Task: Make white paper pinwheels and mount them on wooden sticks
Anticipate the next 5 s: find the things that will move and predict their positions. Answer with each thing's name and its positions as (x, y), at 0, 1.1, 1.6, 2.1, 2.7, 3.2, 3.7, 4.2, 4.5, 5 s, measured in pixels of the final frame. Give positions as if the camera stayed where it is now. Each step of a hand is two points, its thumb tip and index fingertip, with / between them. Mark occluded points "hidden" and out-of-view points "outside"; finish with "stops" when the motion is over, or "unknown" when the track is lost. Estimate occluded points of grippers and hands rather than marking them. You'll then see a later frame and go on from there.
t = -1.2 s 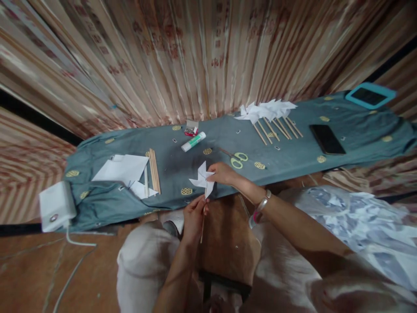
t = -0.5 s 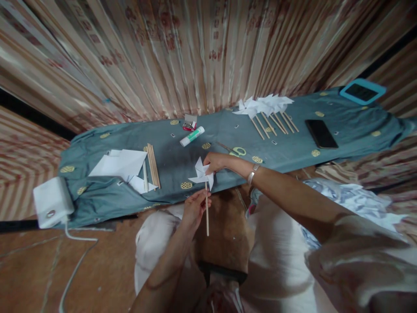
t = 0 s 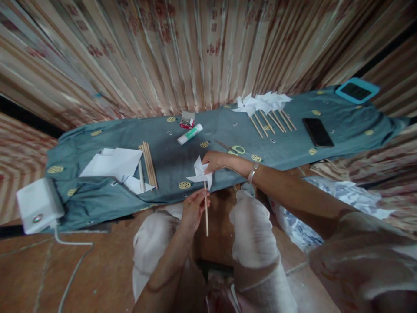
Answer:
white paper pinwheel on a wooden stick: (204, 175) (217, 149) (221, 145) (220, 142) (214, 138) (213, 136) (205, 133) (213, 137) stops
left hand: (209, 192)/(207, 192) (218, 164)/(215, 165) (221, 160)/(216, 159) (219, 163)/(213, 164) (212, 156)/(207, 159) (211, 155)/(207, 157) (206, 152)/(203, 155) (211, 156)/(207, 158) stops
right hand: (208, 175)/(208, 173) (216, 149)/(217, 148) (221, 145)/(221, 145) (222, 140)/(222, 143) (221, 135)/(222, 141) (218, 138)/(217, 141) (221, 134)/(220, 145) (225, 131)/(226, 134) (223, 133)/(226, 137) (219, 138)/(221, 138)

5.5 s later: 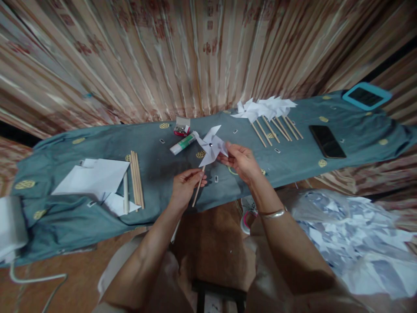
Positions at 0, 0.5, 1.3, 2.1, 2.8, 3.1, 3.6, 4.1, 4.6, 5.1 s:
white paper pinwheel on a wooden stick: (210, 149) (208, 147) stops
right hand: (224, 144)/(224, 150) (218, 149)/(222, 153) (211, 156)/(212, 159) (223, 147)/(226, 157) (222, 150)/(225, 150) (220, 152)/(223, 153) (215, 155)/(220, 157) (210, 158)/(215, 159) (206, 160)/(210, 161) (206, 160)/(209, 161)

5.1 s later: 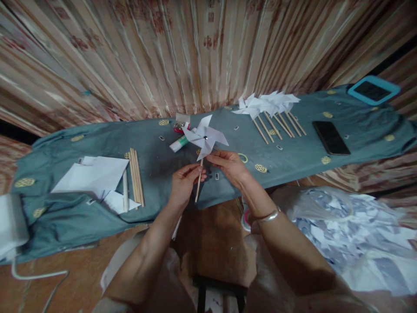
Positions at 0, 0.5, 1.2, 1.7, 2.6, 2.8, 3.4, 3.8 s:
white paper pinwheel on a wooden stick: (205, 141) (215, 146) stops
right hand: (206, 157)/(209, 158) (231, 137)/(231, 147) (225, 140)/(227, 148) (220, 144)/(224, 150) (212, 148)/(215, 157) (212, 148)/(213, 159) (235, 134)/(235, 145) (226, 139)/(229, 150)

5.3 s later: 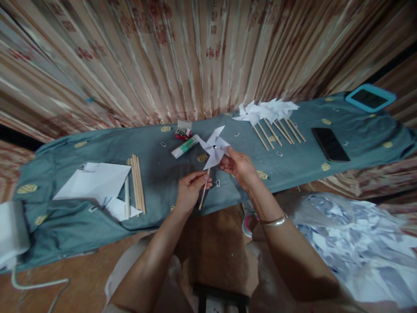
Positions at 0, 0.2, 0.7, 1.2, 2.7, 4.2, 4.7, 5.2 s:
white paper pinwheel on a wooden stick: (214, 150) (213, 149) (207, 145) (205, 144) (198, 127) (241, 118) stops
left hand: (213, 175)/(208, 175) (212, 174)/(208, 173) (207, 168)/(205, 169) (206, 167)/(204, 168) (198, 160)/(198, 160) (200, 174)/(201, 174) (203, 234)/(208, 248) (150, 219)/(140, 235)
right hand: (223, 145)/(222, 156) (224, 145)/(221, 157) (218, 149)/(215, 159) (210, 153)/(210, 167) (207, 162)/(211, 167) (247, 137)/(250, 137) (200, 173)/(198, 167) (201, 173)/(198, 167)

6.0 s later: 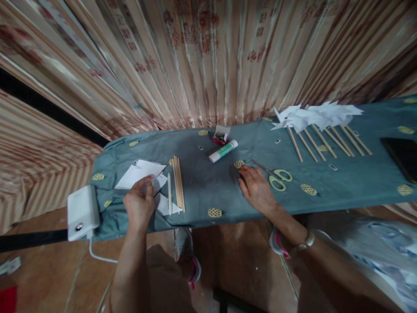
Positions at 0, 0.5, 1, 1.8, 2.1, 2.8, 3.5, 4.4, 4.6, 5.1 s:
white paper square: (149, 173) (212, 181) (230, 188) (239, 188) (236, 187) (235, 186) (235, 185) (237, 188) stops
left hand: (149, 183)/(151, 179) (214, 196)/(220, 192) (243, 199)/(246, 196) (233, 200)/(236, 197) (229, 194)/(230, 189) (242, 212)/(246, 195) (245, 216)/(242, 194) (222, 219)/(225, 203) (223, 220)/(224, 203) (218, 217)/(219, 213)
right hand: (240, 179)/(236, 172) (242, 181)/(238, 171) (248, 199)/(239, 190) (252, 194)/(247, 196) (244, 185)/(243, 187) (242, 182)/(241, 184) (241, 182)/(240, 182) (262, 186)/(252, 180) (260, 188)/(249, 183) (255, 193)/(253, 192)

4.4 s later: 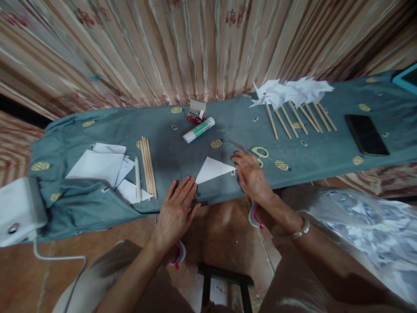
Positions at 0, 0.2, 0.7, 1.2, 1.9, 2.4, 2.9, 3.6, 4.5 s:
white paper square: (213, 170) (212, 169) (214, 172) (212, 164) (211, 173) (218, 177) (213, 177) (213, 176) (214, 173)
left hand: (197, 202)/(200, 186) (197, 203)/(199, 186) (191, 200)/(193, 197) (194, 196)/(195, 181) (205, 185)/(211, 183) (205, 189)/(210, 188) (206, 192)/(209, 189) (204, 181)/(204, 171) (222, 202)/(220, 180)
right hand: (238, 166)/(228, 160) (234, 167)/(225, 163) (231, 173)/(229, 172) (227, 174)/(227, 172) (225, 176)/(223, 170) (231, 183)/(220, 176) (227, 184)/(220, 185) (226, 177)/(226, 175) (227, 176)/(226, 170)

